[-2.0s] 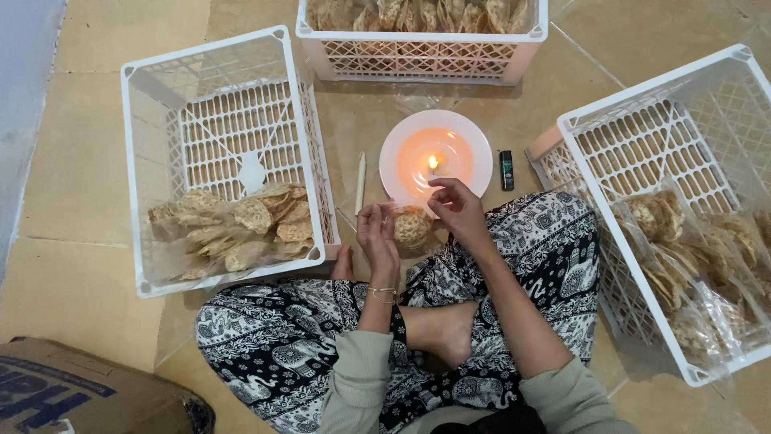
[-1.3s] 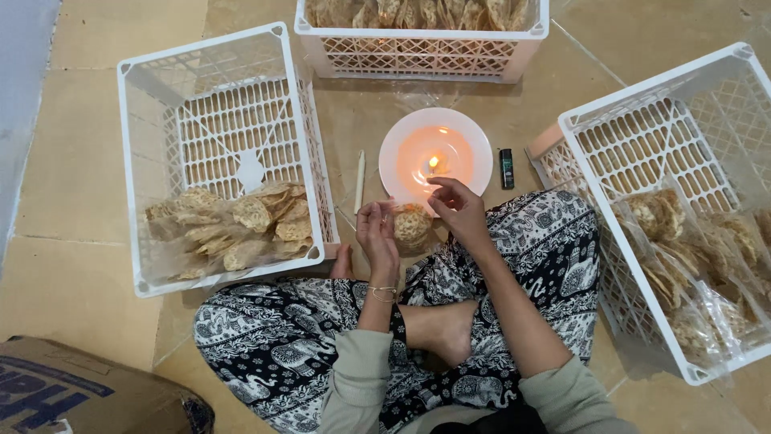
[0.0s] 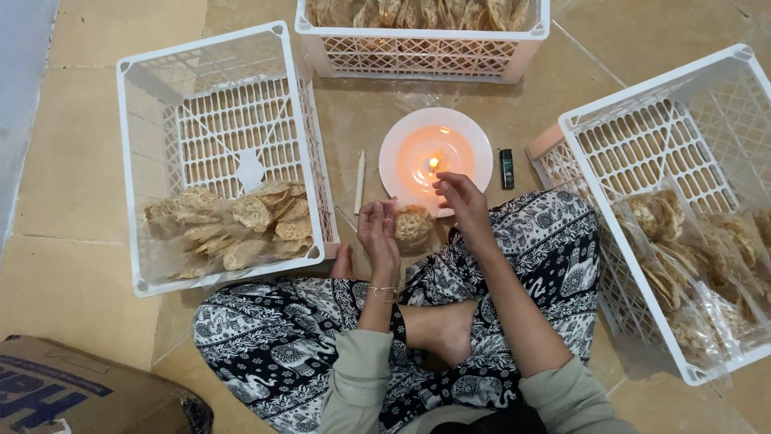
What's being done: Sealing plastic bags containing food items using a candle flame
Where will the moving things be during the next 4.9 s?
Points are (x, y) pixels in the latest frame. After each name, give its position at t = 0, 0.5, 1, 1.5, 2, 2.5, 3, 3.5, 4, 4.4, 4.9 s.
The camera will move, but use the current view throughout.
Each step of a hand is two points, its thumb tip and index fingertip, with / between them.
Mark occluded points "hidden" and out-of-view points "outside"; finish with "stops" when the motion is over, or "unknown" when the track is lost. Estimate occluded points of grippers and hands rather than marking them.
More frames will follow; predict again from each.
clear plastic bag of round chips: (413, 228) (414, 229) (414, 229) (415, 230) (414, 229) (413, 227) (415, 227) (418, 227) (425, 219) (426, 214) (429, 211)
left hand: (375, 203)/(379, 205) (377, 203)/(381, 204) (379, 202)/(383, 204) (382, 203)/(384, 204) (378, 202)/(382, 204) (374, 203)/(379, 204) (377, 202)/(381, 204) (384, 201)/(387, 202) (397, 186)/(398, 186) (398, 177)/(399, 176) (413, 181)/(408, 183)
right hand: (442, 183)/(439, 174) (440, 185)/(445, 180) (419, 201)/(428, 175) (421, 203)/(424, 182) (424, 198)/(424, 197) (445, 187)/(450, 187) (430, 195)/(435, 192) (430, 196)/(435, 181) (440, 187)/(438, 186) (440, 181)/(437, 182) (444, 177)/(442, 180)

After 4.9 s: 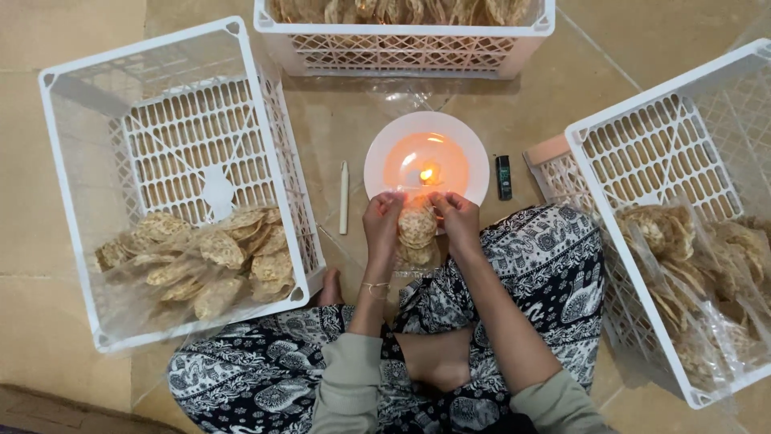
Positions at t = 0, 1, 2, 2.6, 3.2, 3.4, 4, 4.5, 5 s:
clear plastic bag of round chips: (417, 230) (414, 221) (414, 221) (415, 221) (419, 220) (420, 220) (424, 222) stops
left hand: (398, 195)/(392, 198) (400, 183)/(396, 184) (403, 183)/(397, 183) (402, 182)/(396, 182) (405, 182)/(400, 181) (409, 182)/(402, 181) (414, 181)/(408, 180) (413, 183)/(412, 181) (416, 183)/(416, 182)
right hand: (431, 194)/(429, 197) (429, 183)/(426, 189) (431, 183)/(428, 191) (430, 182)/(426, 190) (435, 180)/(433, 191) (437, 180)/(434, 190) (441, 182)/(440, 190) (445, 183)/(443, 189) (448, 184)/(446, 190)

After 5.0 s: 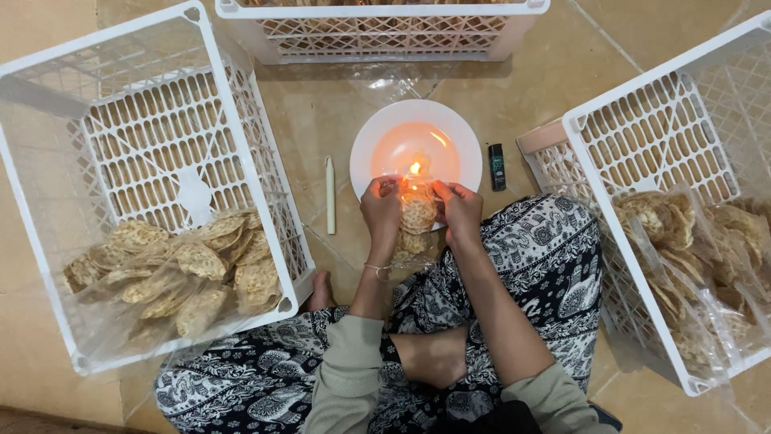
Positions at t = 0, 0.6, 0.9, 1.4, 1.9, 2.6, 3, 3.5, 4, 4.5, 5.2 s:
clear plastic bag of round chips: (417, 221) (420, 220) (416, 220) (413, 220) (410, 217) (405, 223) (408, 243) (403, 262) stops
left hand: (402, 183)/(401, 181) (406, 180)/(403, 179) (404, 181)/(400, 179) (400, 179)/(394, 178) (394, 174)/(391, 174) (387, 186)/(384, 185) (391, 215)/(383, 208) (391, 234)/(381, 235) (389, 239)/(379, 248) (391, 235)/(381, 243) (388, 235)/(379, 241)
right hand: (435, 181)/(434, 187) (440, 182)/(438, 189) (435, 180)/(434, 187) (429, 178)/(428, 185) (428, 176)/(426, 182) (424, 187)/(423, 187) (411, 214)/(417, 206) (412, 230)/(418, 230) (405, 240)/(411, 228) (407, 232)/(412, 230) (409, 233)/(413, 227)

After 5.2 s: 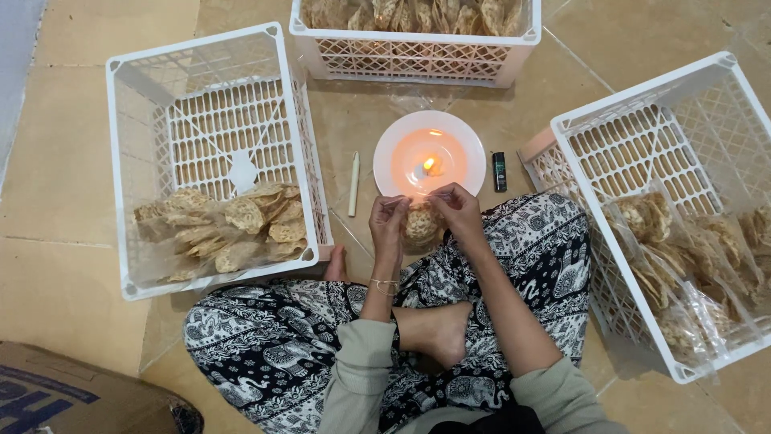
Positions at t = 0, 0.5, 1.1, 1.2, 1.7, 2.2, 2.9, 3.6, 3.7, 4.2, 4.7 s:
right hand: (426, 198)/(429, 194) (443, 188)/(445, 194) (430, 202)/(438, 185) (430, 202)/(436, 186) (433, 199)/(434, 190) (424, 202)/(428, 187) (438, 191)/(440, 191) (443, 185)/(420, 190) (438, 188)/(419, 196) (441, 189)/(422, 187) (437, 193)/(427, 175)

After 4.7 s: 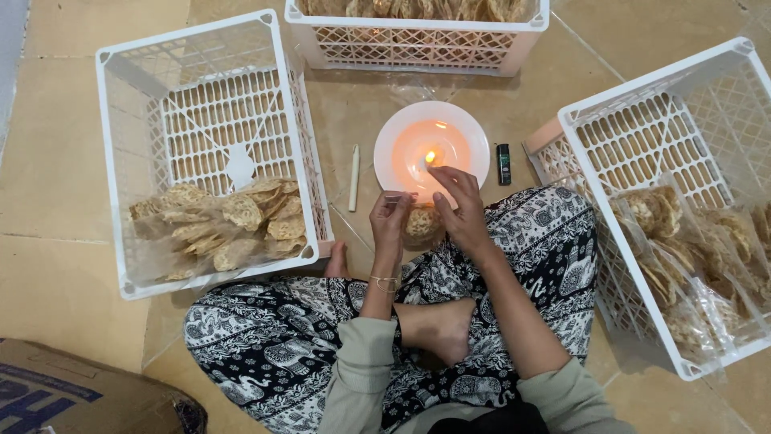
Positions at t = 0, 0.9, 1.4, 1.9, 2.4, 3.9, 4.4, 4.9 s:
clear plastic bag of round chips: (422, 224) (423, 224) (432, 217) (433, 211) (437, 205) (440, 205) stops
left hand: (412, 192)/(411, 196) (417, 195)/(415, 196) (427, 182)/(420, 176) (418, 176)/(418, 175) (422, 169)/(422, 172) (428, 171)/(428, 170) (432, 170)/(433, 172) (435, 170)/(436, 176)
right hand: (438, 189)/(428, 171) (432, 196)/(432, 195) (438, 192)/(440, 189) (447, 175)/(445, 179) (453, 163)/(449, 175) (457, 165)/(455, 172) (461, 163)/(458, 171) (466, 168)/(463, 175)

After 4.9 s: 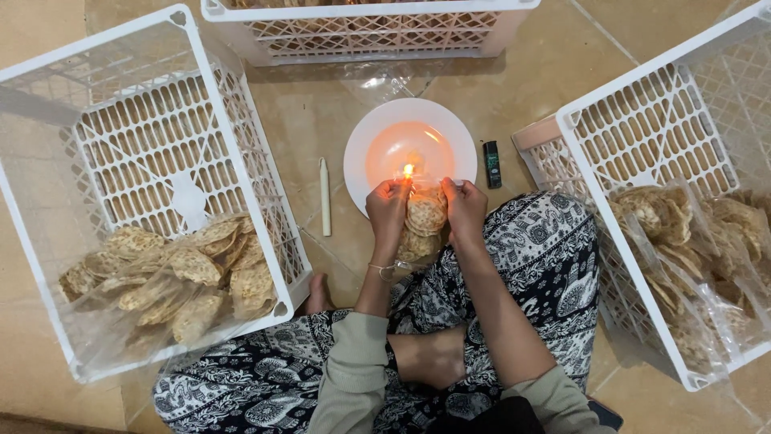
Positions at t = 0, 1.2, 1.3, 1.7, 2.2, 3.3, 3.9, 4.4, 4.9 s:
left hand: (408, 184)/(409, 189) (424, 183)/(423, 191) (424, 183)/(423, 190) (419, 180)/(418, 189) (412, 180)/(411, 188) (395, 178)/(395, 181) (402, 176)/(403, 182) (415, 180)/(416, 189) (421, 181)/(420, 188)
right hand: (443, 179)/(440, 186) (459, 179)/(457, 188) (457, 180)/(456, 189) (452, 175)/(448, 188) (443, 173)/(443, 184) (428, 168)/(428, 181) (435, 174)/(435, 184) (450, 177)/(448, 187) (458, 175)/(455, 186)

